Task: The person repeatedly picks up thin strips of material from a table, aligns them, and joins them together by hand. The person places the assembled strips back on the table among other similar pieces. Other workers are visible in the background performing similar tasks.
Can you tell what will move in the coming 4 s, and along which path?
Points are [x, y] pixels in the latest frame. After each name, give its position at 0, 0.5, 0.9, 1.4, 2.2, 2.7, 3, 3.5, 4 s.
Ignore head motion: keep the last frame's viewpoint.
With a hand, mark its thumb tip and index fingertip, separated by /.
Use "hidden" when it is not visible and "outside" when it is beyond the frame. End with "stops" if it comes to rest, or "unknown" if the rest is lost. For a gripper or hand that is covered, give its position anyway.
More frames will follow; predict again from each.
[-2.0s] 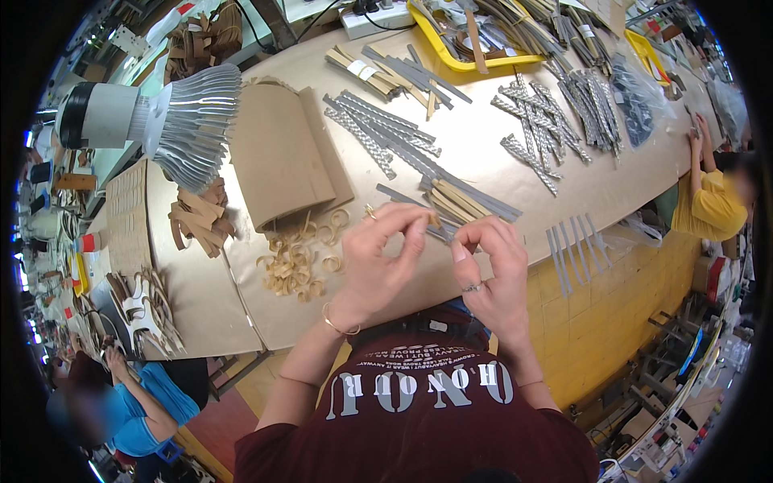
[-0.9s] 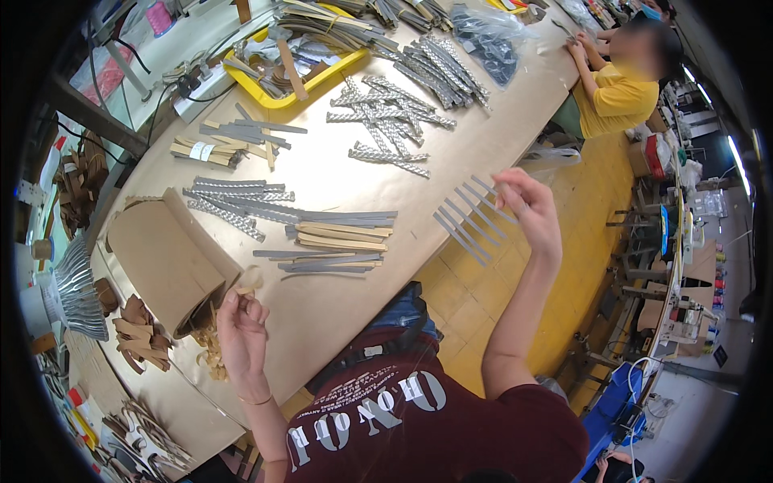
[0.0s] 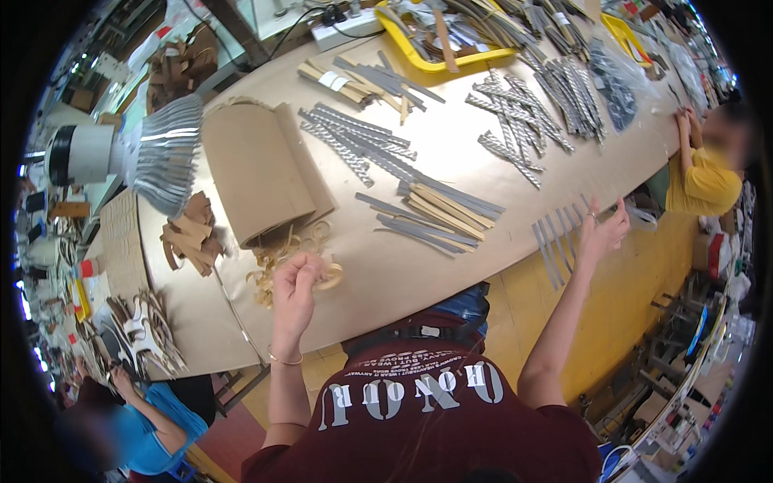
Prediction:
grey adhesive strip: hidden hidden hidden [398, 229] [429, 246] [416, 266] [412, 261] [621, 210] [597, 209]
tan backing paper strip: hidden hidden hidden [401, 225] [430, 244] [405, 252] [405, 255] [319, 228] [345, 248]
left hand: [316, 263]/[320, 277] [287, 254]/[264, 239] [383, 246]/[379, 226] [400, 258]/[408, 244] [413, 261]/[424, 238] [394, 246]/[402, 242] [387, 242]/[401, 254] [288, 215]/[300, 213] [320, 230]/[331, 231]
right hand: [591, 196]/[618, 199] [418, 230]/[424, 218] [435, 221]/[438, 216] [432, 258]/[437, 248] [439, 255]/[441, 251] [432, 284]/[433, 266] [417, 273]/[415, 240] [593, 241]/[582, 232] [589, 195]/[600, 190]

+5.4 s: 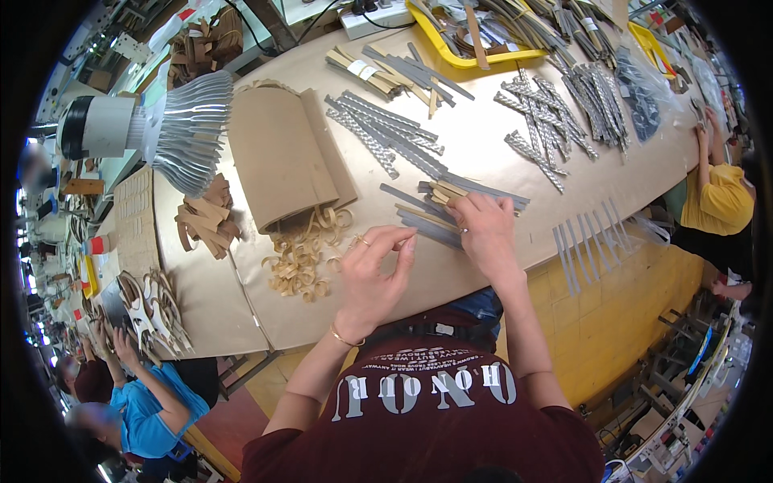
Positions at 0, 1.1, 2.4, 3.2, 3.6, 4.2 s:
grey adhesive strip: hidden [444, 229] [206, 321] [530, 249] [586, 199] [615, 214]
tan backing paper strip: hidden hidden [358, 246] [381, 248] [394, 250] hidden
left hand: [411, 243]/[411, 230] [429, 253]/[440, 230] [145, 353]/[143, 324] [443, 282]/[459, 284] [465, 298]/[481, 289] [421, 267]/[435, 258]
right hand: [455, 212]/[454, 209] [455, 256]/[457, 250] [378, 258]/[385, 249] [512, 231]/[470, 227] [585, 213]/[564, 226] [611, 201]/[614, 220]

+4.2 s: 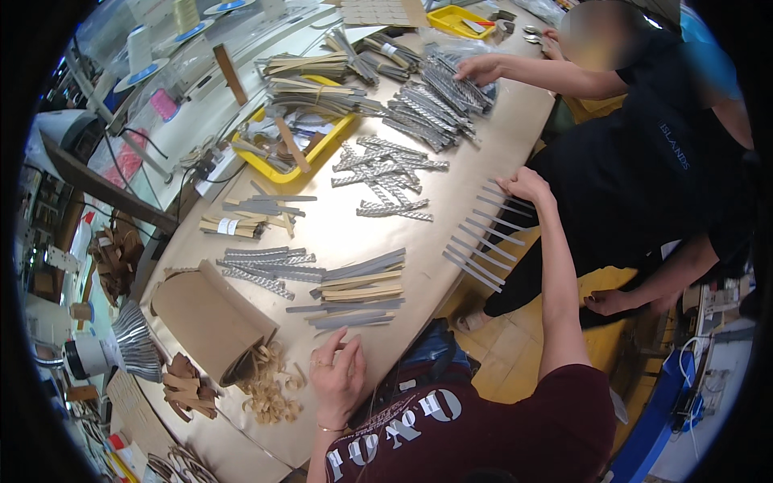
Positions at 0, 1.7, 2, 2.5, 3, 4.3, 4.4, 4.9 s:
grey adhesive strip: hidden [354, 294] [345, 297] [359, 302] [358, 300] [350, 333] [369, 330] [514, 171]
tan backing paper strip: hidden [354, 294] [337, 291] [357, 300] [356, 298] [342, 329] [334, 327] [290, 360]
left hand: [356, 352]/[358, 340] [344, 315]/[337, 302] [351, 317]/[350, 299] [358, 320]/[350, 296] [357, 322]/[350, 295] [325, 326]/[337, 317] [300, 327]/[312, 315] [273, 360]/[282, 356]
right hand: [497, 182]/[511, 194] [362, 296]/[362, 285] [364, 316]/[364, 312] [364, 309]/[363, 303] [365, 309]/[366, 304] [367, 344]/[358, 335] [401, 342]/[395, 335] [507, 164]/[508, 157]

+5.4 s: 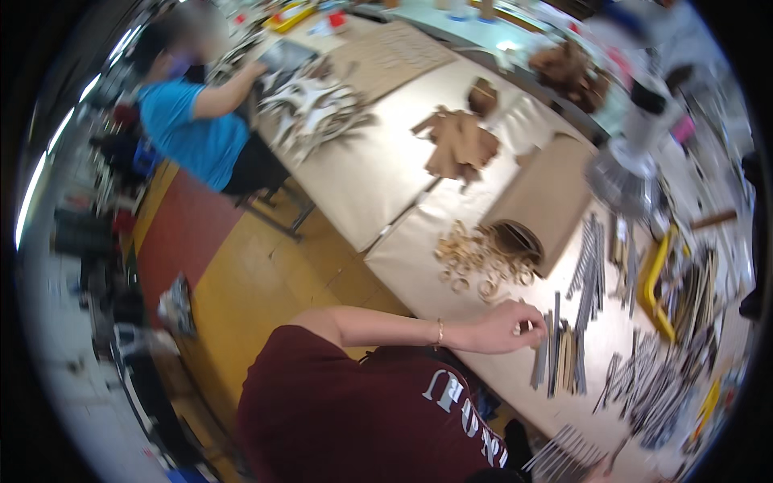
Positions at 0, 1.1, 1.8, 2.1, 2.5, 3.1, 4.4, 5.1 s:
grey adhesive strip: hidden hidden hidden hidden [563, 371] [562, 392] [548, 289] [542, 349]
left hand: [539, 332]/[541, 331] [499, 320]/[512, 318] [496, 329]/[515, 326] [508, 317]/[526, 299] [546, 360]/[555, 355] [538, 371]/[562, 378] [523, 226]/[533, 240] [530, 290]/[536, 286]
right hand: [610, 460]/[615, 463] [518, 326]/[526, 324] [537, 320]/[542, 322] [539, 336]/[544, 335] [550, 372]/[549, 363] [543, 395]/[550, 395] [558, 410]/[557, 408] [525, 372]/[535, 365]

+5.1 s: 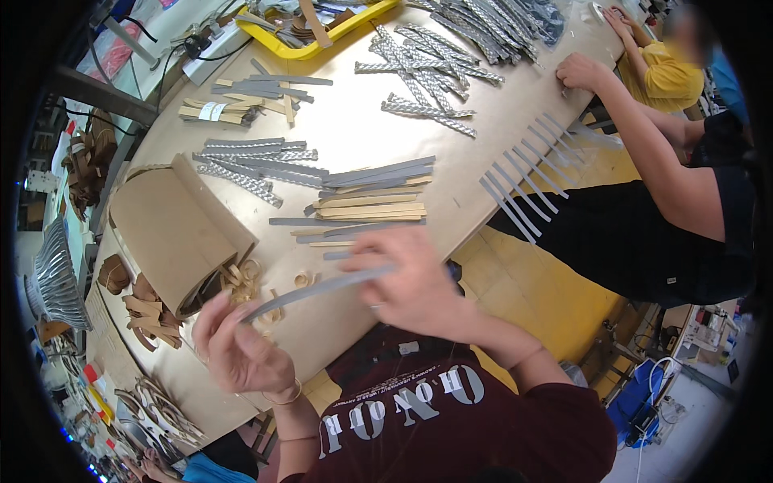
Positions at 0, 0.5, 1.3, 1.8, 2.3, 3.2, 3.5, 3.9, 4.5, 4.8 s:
grey adhesive strip: [316, 290] [452, 271] [494, 211] [499, 201] [477, 227] stops
grey adhesive strip: hidden hidden hidden hidden hidden hidden [355, 264] [355, 209] [356, 201] [354, 198]
left hand: [232, 322]/[232, 305] [399, 251]/[404, 235] [447, 243]/[478, 201] [463, 244]/[482, 206] [375, 299]/[348, 257] [357, 278]/[342, 247] [343, 282]/[340, 275] [341, 253]/[327, 234] [357, 235]/[339, 212] [351, 233]/[335, 216]
right hand: [371, 277]/[358, 270] [437, 263]/[432, 276] [493, 221]/[494, 218] [499, 233]/[500, 203] [370, 232]/[373, 214] [387, 215]/[390, 209] [372, 264]/[370, 256] [360, 214]/[365, 192] [367, 213]/[358, 197] [362, 197]/[357, 194]

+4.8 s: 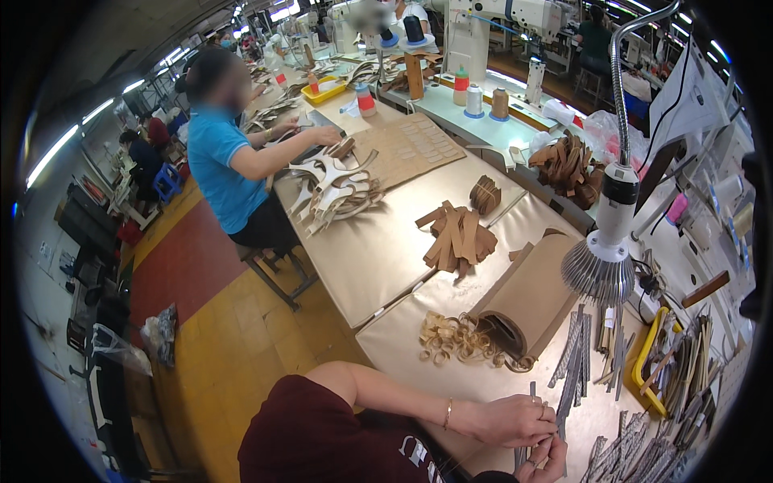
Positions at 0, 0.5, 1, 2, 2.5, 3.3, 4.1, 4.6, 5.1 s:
grey adhesive strip: [554, 436] [552, 434] [558, 431] [557, 419] [538, 369] [494, 424] [519, 474] outside outside
tan backing paper strip: hidden hidden hidden hidden [531, 417] [503, 402] [486, 379] stops
left hand: [539, 440]/[551, 430] [534, 441]/[550, 429] [536, 435]/[550, 426] [529, 423]/[554, 417] [528, 342]/[532, 348] [490, 419]/[511, 427] [472, 479]/outside [464, 481]/[509, 460] unknown
right hand: [550, 438]/[548, 432] [548, 441]/[547, 438] [550, 438]/[548, 433] [540, 432]/[542, 428] [531, 442]/[531, 441] [477, 427]/[492, 420] outside/[511, 476] outside outside

